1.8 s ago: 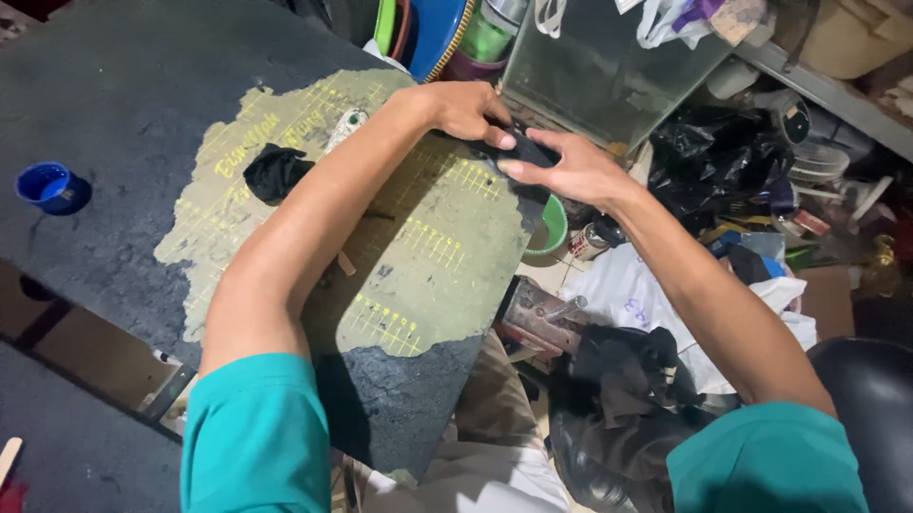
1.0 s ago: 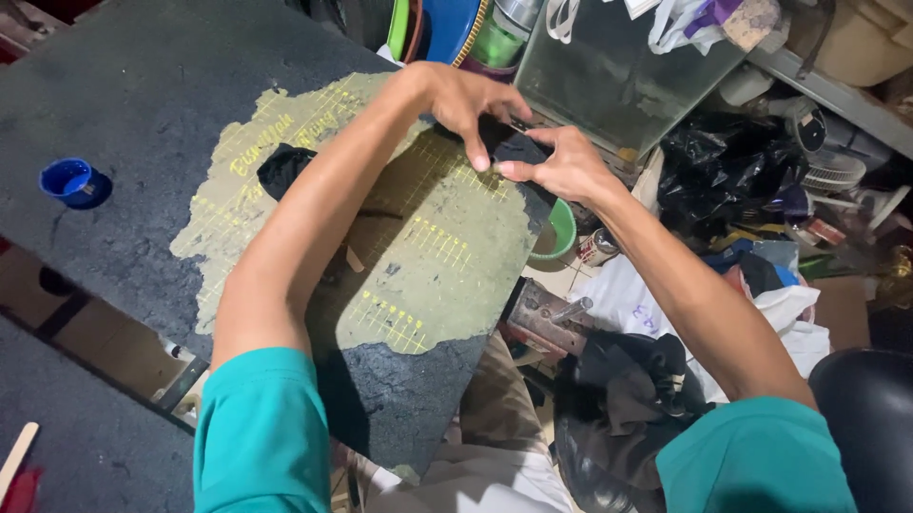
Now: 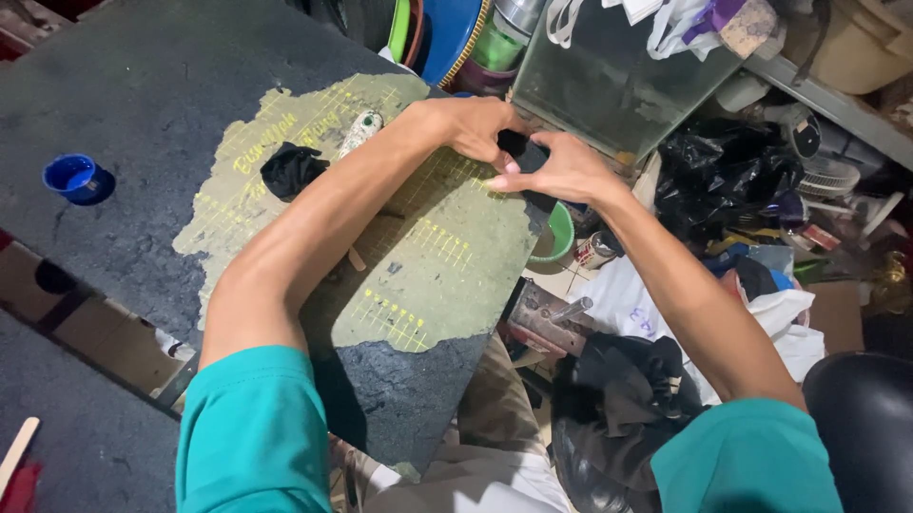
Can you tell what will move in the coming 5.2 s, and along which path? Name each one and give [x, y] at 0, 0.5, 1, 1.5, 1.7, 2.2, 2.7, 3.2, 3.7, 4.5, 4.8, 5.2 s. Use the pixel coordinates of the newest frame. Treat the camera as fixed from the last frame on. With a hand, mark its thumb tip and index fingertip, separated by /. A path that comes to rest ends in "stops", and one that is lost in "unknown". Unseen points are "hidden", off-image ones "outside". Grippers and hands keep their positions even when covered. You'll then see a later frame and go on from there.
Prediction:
dark strip of rubbery coating: [522, 150] [523, 148] [515, 148] [517, 143] [517, 142] [520, 143] [520, 148] [512, 135] [512, 143] [505, 137] [508, 137] [502, 141]
left hand: [515, 171]/[529, 133] [519, 158]/[528, 131] [496, 181]/[520, 121] [500, 169]/[513, 119] [501, 166]/[513, 118] [502, 158]/[514, 120] [510, 149]/[519, 127] [496, 157]/[504, 120] [500, 146]/[509, 125] [489, 147]/[500, 116] [488, 143]/[500, 118] [476, 162]/[489, 111]
right hand: [491, 184]/[534, 134] [494, 179]/[535, 135] [498, 171]/[532, 138] [500, 161]/[529, 140] [502, 159]/[530, 140] [504, 155]/[529, 140] [486, 174]/[529, 132] [494, 170]/[517, 133] [500, 165]/[516, 135] [507, 148]/[515, 137] [510, 146]/[515, 134] [482, 170]/[525, 101]

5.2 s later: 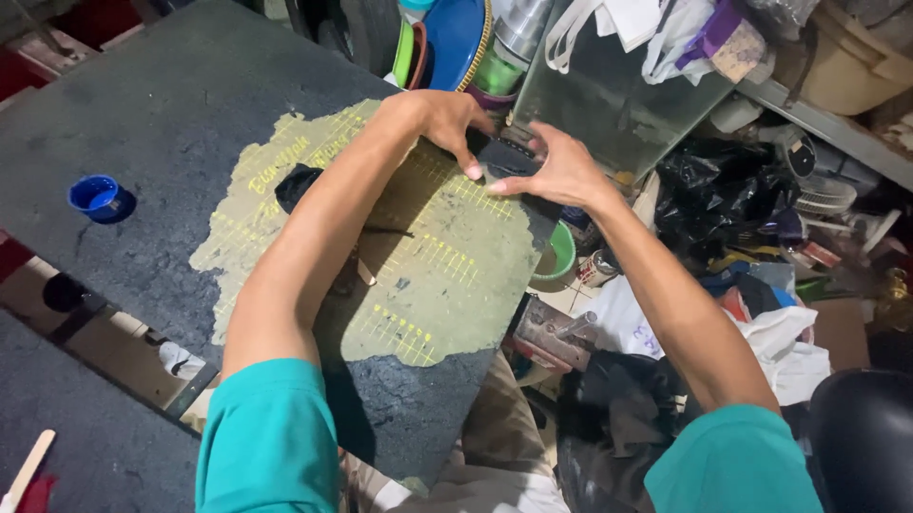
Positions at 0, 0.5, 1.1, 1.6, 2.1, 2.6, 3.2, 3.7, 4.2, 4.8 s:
left hand: [484, 178]/[495, 130] [484, 158]/[489, 127] [486, 150]/[489, 126] [475, 161]/[490, 128] [477, 151]/[490, 125] [486, 154]/[491, 122] [500, 177]/[489, 146] [494, 158]/[497, 134] [508, 153]/[495, 129] [490, 184]/[492, 123]
right hand: [489, 186]/[530, 120] [493, 177]/[516, 149] [497, 168]/[512, 147] [487, 177]/[517, 148] [489, 170]/[515, 151] [494, 160]/[516, 150] [504, 142]/[525, 175] [479, 175]/[516, 148] [485, 165]/[512, 152] [486, 159]/[515, 150]

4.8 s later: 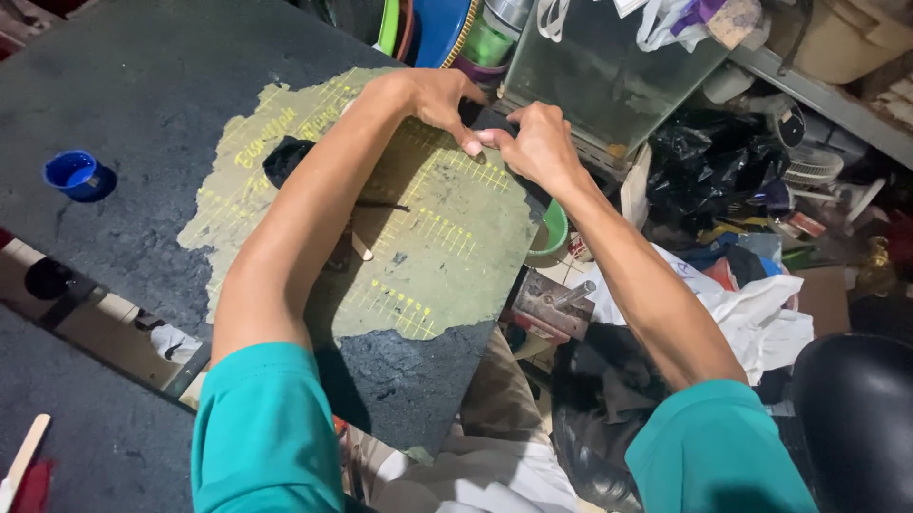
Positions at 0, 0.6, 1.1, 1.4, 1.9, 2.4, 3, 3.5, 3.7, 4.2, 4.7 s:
dark strip of rubbery coating: [492, 121] [488, 117] [486, 122] [486, 121] [487, 113] [490, 120] [490, 118] [476, 113] [478, 115] [474, 110] [460, 110]
left hand: [485, 157]/[485, 94] [482, 156]/[483, 95] [472, 157]/[488, 97] [473, 158]/[485, 95] [479, 145]/[486, 92] [472, 127]/[485, 104] [474, 122]/[485, 106] [462, 131]/[465, 95] [464, 128]/[465, 95] [460, 124]/[467, 90] [444, 125]/[467, 77]
right hand: [480, 132]/[508, 123] [479, 127]/[509, 121] [472, 137]/[510, 121] [473, 132]/[509, 120] [480, 126]/[508, 132] [466, 139]/[508, 121] [471, 128]/[509, 146] [483, 106]/[508, 113] [463, 133]/[505, 75] [463, 129]/[487, 113] [461, 107]/[485, 68]

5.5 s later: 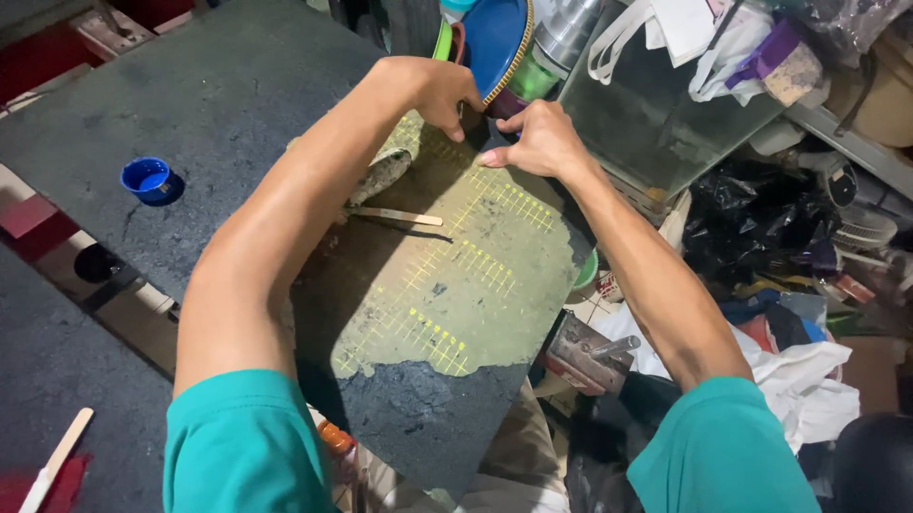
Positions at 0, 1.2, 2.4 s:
left hand: [460, 140]/[482, 101] [464, 122]/[480, 104] [459, 119]/[477, 105]
right hand: [478, 163]/[500, 129] [474, 154]/[501, 129] [475, 141]/[500, 126]

